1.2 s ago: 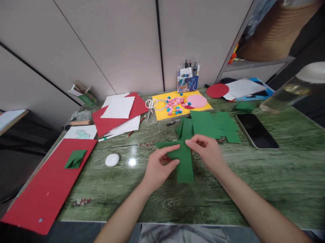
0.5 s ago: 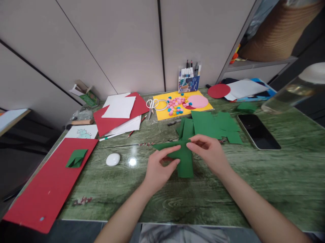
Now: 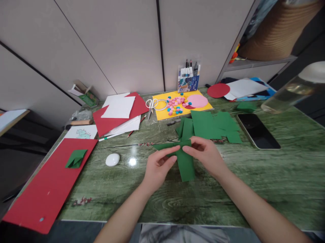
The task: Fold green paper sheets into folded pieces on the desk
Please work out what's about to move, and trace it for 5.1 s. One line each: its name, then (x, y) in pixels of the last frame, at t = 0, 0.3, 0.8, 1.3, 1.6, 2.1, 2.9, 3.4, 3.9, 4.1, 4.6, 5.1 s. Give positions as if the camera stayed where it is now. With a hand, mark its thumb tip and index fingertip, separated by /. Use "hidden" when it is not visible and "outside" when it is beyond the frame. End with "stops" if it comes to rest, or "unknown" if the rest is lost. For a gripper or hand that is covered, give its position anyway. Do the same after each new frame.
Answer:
left hand: (176, 156)/(179, 148) (176, 157)/(179, 148) (177, 156)/(179, 147) (178, 158)/(177, 146) (179, 159)/(178, 147) (179, 159)/(178, 146) (179, 160)/(180, 147) (179, 160)/(180, 147) (180, 161)/(180, 146) (180, 161)/(180, 146) (179, 160)/(179, 145) (179, 159)/(175, 143)

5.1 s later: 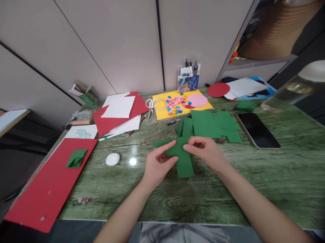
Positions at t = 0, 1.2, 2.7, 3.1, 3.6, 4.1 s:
green paper sheet: (180, 153) (175, 147) (169, 142) stops
left hand: (178, 158)/(175, 142) (173, 151)/(168, 136) (173, 149)/(161, 131) (171, 148)/(159, 131) stops
right hand: (183, 146)/(191, 152) (180, 150)/(187, 157) (179, 153)/(189, 159) (179, 153)/(189, 159) (178, 154)/(187, 158) (180, 149)/(185, 161)

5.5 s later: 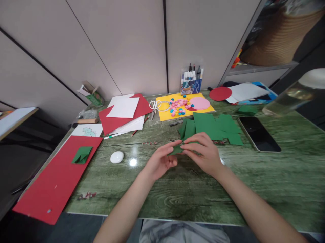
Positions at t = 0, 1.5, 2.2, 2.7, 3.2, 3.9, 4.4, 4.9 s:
green paper sheet: (177, 149) (182, 168) (182, 168) (182, 168) (182, 167) (179, 157) (179, 157) (183, 155)
left hand: (174, 148)/(181, 142) (174, 147)/(174, 151) (177, 150)/(177, 153) (178, 153)/(178, 154) (181, 154)/(179, 156) (170, 146)/(168, 147) (169, 146)/(167, 148) (164, 142)/(163, 144)
right hand: (185, 150)/(182, 149) (181, 157)/(183, 160) (181, 156)/(182, 158) (181, 156)/(181, 157) (181, 156)/(182, 158) (187, 150)/(188, 153) (188, 148)/(190, 152) (193, 145)/(195, 150)

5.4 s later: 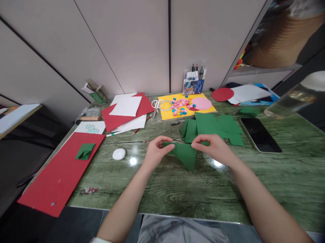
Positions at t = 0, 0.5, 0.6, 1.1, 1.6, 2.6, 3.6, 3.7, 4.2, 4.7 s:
green paper sheet: (185, 153) (187, 157) (188, 158) (189, 160) (189, 158) (192, 154) (190, 161) (188, 160) (187, 157) (185, 155)
left hand: (174, 144)/(172, 142) (177, 147)/(175, 148) (179, 149)/(177, 149) (181, 151)/(180, 151) (178, 150)/(176, 151) (175, 147)/(173, 147) (180, 151)/(180, 152) (179, 151)/(179, 151) (175, 148)/(174, 150) (175, 149)/(174, 150)
right hand: (193, 144)/(194, 148) (184, 148)/(184, 148) (185, 149)/(184, 148) (184, 150)/(184, 151) (186, 149)/(187, 151) (191, 144)/(192, 147) (186, 151)/(185, 153) (188, 151)/(187, 152) (199, 148)/(199, 150) (191, 148)/(188, 146)

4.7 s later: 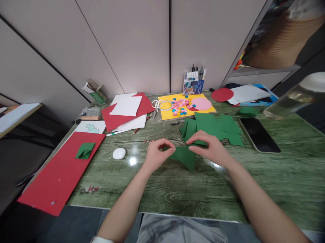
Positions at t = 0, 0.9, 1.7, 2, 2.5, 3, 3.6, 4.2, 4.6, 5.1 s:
green paper sheet: (184, 155) (189, 165) (187, 156) (190, 158) (193, 159) (199, 150) (192, 165) (186, 157) (187, 153) (188, 162)
left hand: (175, 148)/(174, 150) (179, 153)/(180, 153) (176, 147)/(175, 148) (180, 151)/(181, 152) (177, 152)/(179, 153) (172, 142)/(174, 144) (181, 154)/(182, 156) (175, 147)/(174, 149) (174, 144)/(172, 147) (180, 153)/(182, 155)
right hand: (190, 148)/(188, 146) (186, 152)/(187, 154) (191, 149)/(189, 147) (190, 150)/(190, 152) (192, 148)/(193, 151) (201, 141)/(203, 144) (187, 151)/(184, 153) (197, 149)/(197, 152) (196, 143)/(194, 143) (186, 153)/(187, 155)

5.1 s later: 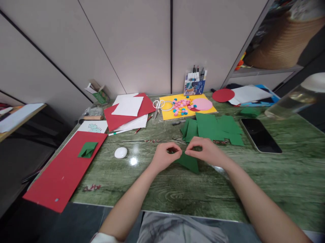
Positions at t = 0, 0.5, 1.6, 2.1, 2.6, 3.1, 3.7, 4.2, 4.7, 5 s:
green paper sheet: (188, 161) (199, 149) (180, 147) (186, 160) (187, 166) (178, 172) (181, 175) (182, 175) (184, 172) (187, 166)
left hand: (181, 153)/(183, 154) (171, 146)/(172, 147) (174, 140)/(172, 142) (181, 147)/(176, 150) (179, 154)/(178, 151) (179, 154)/(178, 157) (181, 156)/(182, 158) (182, 154)/(184, 158) (182, 153)/(180, 155) (182, 151)/(175, 156)
right hand: (187, 152)/(187, 154) (201, 142)/(204, 145) (181, 158)/(183, 155) (182, 148)/(179, 138) (187, 144)/(183, 138) (185, 153)/(182, 153) (185, 153)/(186, 157) (187, 152)/(188, 156) (186, 147)/(189, 151) (189, 139)/(190, 145)

